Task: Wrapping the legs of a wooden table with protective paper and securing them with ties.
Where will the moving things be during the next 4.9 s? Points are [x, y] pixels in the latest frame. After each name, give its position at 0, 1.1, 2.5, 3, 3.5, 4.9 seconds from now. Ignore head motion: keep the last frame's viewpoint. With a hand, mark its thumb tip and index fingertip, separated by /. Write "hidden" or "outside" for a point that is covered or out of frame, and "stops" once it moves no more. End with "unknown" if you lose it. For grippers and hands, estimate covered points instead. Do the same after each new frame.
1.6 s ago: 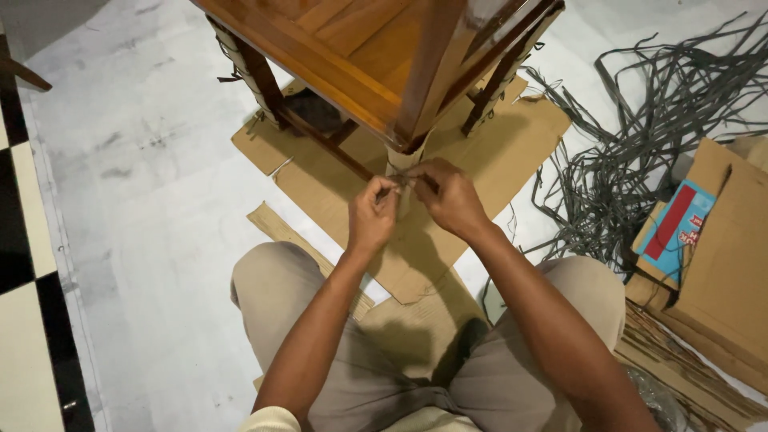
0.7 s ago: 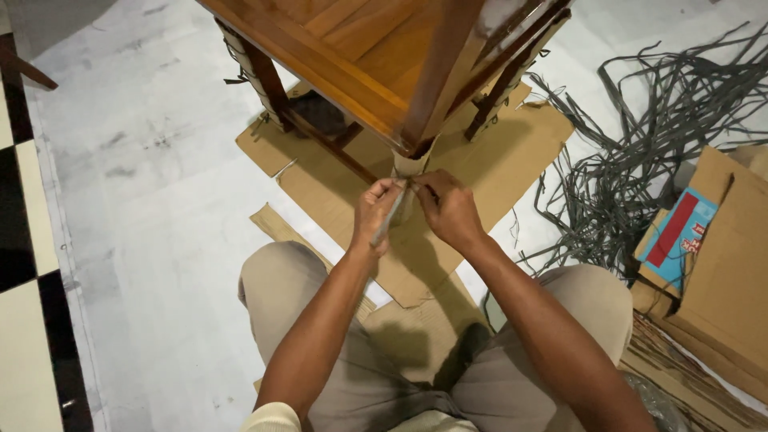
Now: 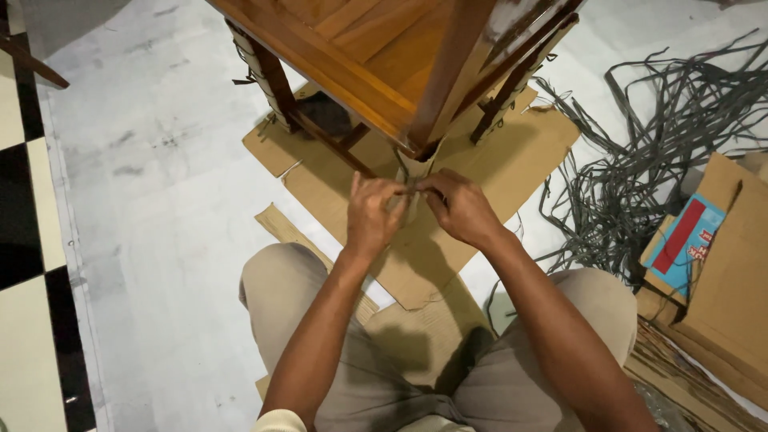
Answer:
left hand: [402, 199]/[404, 186] [382, 176]/[377, 179] [403, 191]/[409, 175] [404, 186]/[401, 175] [405, 184]/[402, 175] [395, 172]/[397, 173]
right hand: [429, 195]/[420, 187] [438, 182]/[437, 178] [419, 190]/[418, 182] [419, 181]/[424, 178] [420, 181]/[419, 174] [424, 189]/[427, 183]

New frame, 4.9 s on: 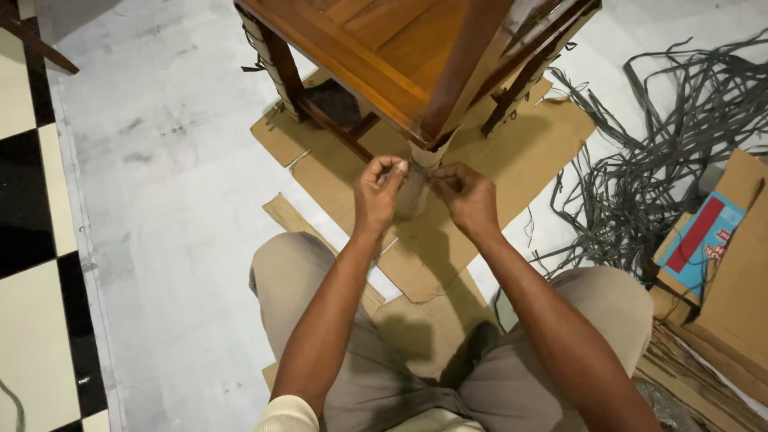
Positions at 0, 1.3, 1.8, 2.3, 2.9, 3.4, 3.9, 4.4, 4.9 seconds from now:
dark plastic tie strip: [420, 169] [426, 155] stops
dark plastic tie strip: hidden hidden hidden [575, 251] [479, 219] [464, 213] [443, 179] [443, 153] [436, 159]
left hand: [405, 165]/[407, 166] [478, 214]/[478, 204] [485, 282]/[488, 267] [481, 283]/[484, 269] [475, 228]/[472, 220] [459, 213]/[454, 219] [410, 182]/[411, 177] [405, 147]/[407, 124] [387, 161]/[385, 155]
right hand: [434, 183]/[437, 177] [464, 223]/[462, 217] [519, 255]/[518, 255] [559, 266]/[566, 260] [480, 251]/[486, 231] [461, 242]/[470, 233] [474, 179]/[477, 182] [450, 148]/[444, 152] [449, 153]/[445, 160]

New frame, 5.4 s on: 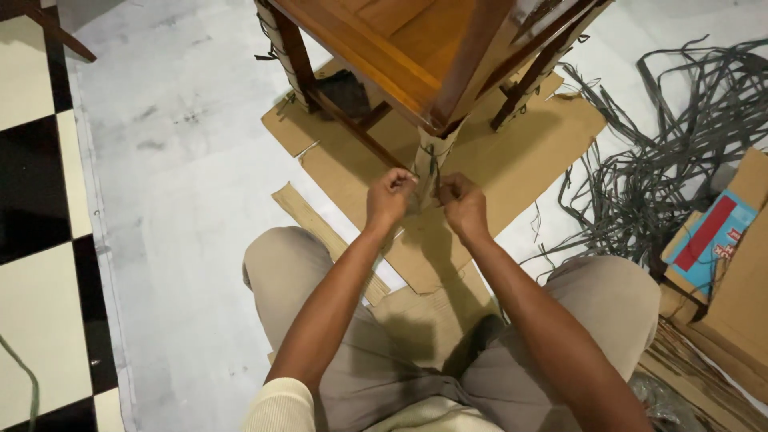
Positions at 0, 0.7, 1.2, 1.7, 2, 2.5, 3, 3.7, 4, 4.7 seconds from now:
dark plastic tie strip: [432, 181] [433, 204] [439, 207] [427, 213] [429, 207] [425, 194] [424, 193] [422, 186] stops
left hand: [413, 182]/[412, 181] [421, 193]/[421, 194] [420, 196]/[420, 197] [420, 196]/[423, 200] [424, 197]/[427, 201] [425, 200]/[428, 203] [416, 201]/[419, 196] [409, 179]/[418, 186] [413, 176]/[419, 180] [413, 191]/[420, 178]
right hand: [443, 187]/[439, 185] [445, 218]/[440, 218] [461, 216]/[459, 219] [431, 221]/[428, 222] [431, 217]/[433, 211] [428, 191]/[435, 187] [436, 193]/[430, 181] [431, 191]/[427, 184] [433, 188]/[431, 182] [437, 192]/[430, 181]

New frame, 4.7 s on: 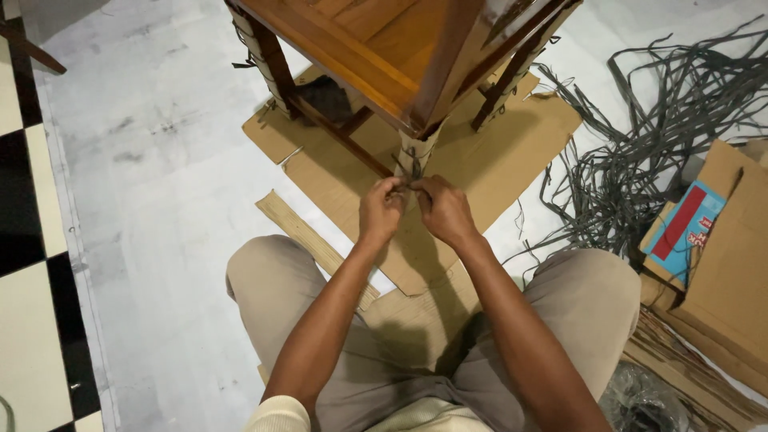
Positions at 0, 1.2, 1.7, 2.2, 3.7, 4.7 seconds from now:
left hand: [398, 194]/[405, 180] [381, 182]/[378, 177] [385, 196]/[395, 183] [398, 200]/[400, 193] [400, 184]/[400, 188] [403, 190]/[406, 188]
right hand: [422, 193]/[414, 183] [440, 180]/[439, 179] [427, 196]/[421, 187] [416, 195]/[415, 186] [409, 194]/[406, 191] [415, 187]/[412, 183]

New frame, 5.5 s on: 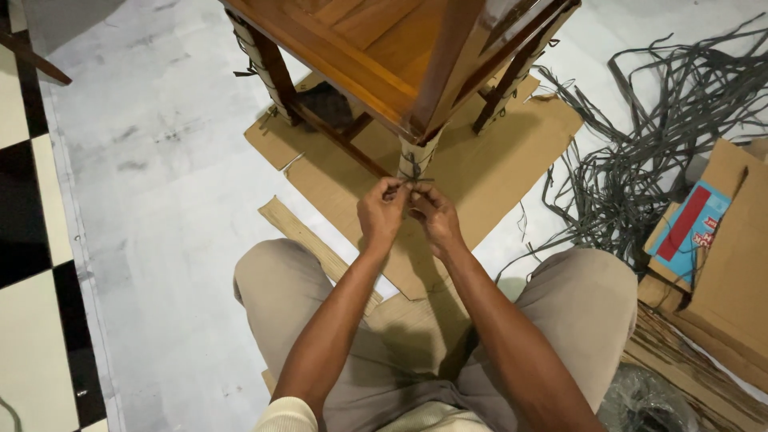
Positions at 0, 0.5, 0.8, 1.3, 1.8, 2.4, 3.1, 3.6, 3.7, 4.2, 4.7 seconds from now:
dark plastic tie strip: [410, 182] [408, 182] [409, 182] [410, 179] [413, 176] [413, 164] stops
dark plastic tie strip: hidden hidden hidden hidden hidden hidden hidden [550, 232] [552, 231] [498, 190] [453, 227]
left hand: [407, 184]/[405, 182] [402, 181]/[402, 180] [398, 176]/[398, 175] [400, 172]/[404, 176] [403, 174]/[405, 177] [449, 202]/[446, 198] [473, 252]/[470, 247] [473, 257]/[470, 253] [473, 258]/[470, 253] [465, 224]/[465, 217] [455, 216]/[452, 215]
right hand: [415, 194]/[409, 188] [414, 194]/[411, 189] [415, 196]/[413, 196] [417, 199]/[414, 200] [413, 203]/[412, 203] [435, 216]/[434, 210] [509, 231]/[514, 229] [536, 235]/[550, 230] [538, 233]/[547, 233] [488, 229]/[486, 218] [454, 241]/[452, 233]

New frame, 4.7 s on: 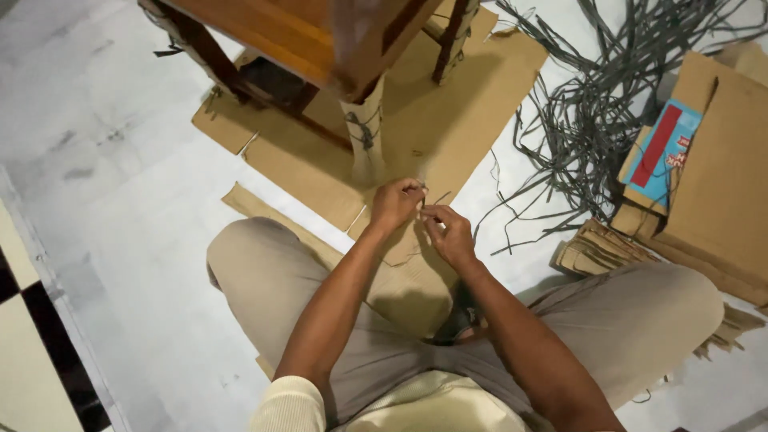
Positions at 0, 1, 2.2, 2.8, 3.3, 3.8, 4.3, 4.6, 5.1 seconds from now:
dark plastic tie strip: [424, 202] [394, 177] [372, 155] [377, 174] [376, 181] [375, 183] [373, 178] stops
left hand: [424, 191]/[422, 189] [346, 153]/[348, 151] [347, 158]/[350, 151] [351, 162]/[353, 161] [367, 173]/[369, 174] [374, 177]/[377, 181] [373, 183]/[373, 183] [373, 185]/[374, 185] [362, 181]/[364, 178]
right hand: [426, 217]/[422, 209] [438, 177]/[439, 180] [396, 139]/[395, 144] [398, 166]/[395, 167] [383, 184]/[383, 179] [377, 189]/[375, 186] [374, 175]/[375, 180] [376, 174]/[381, 176] [377, 178]/[375, 170]

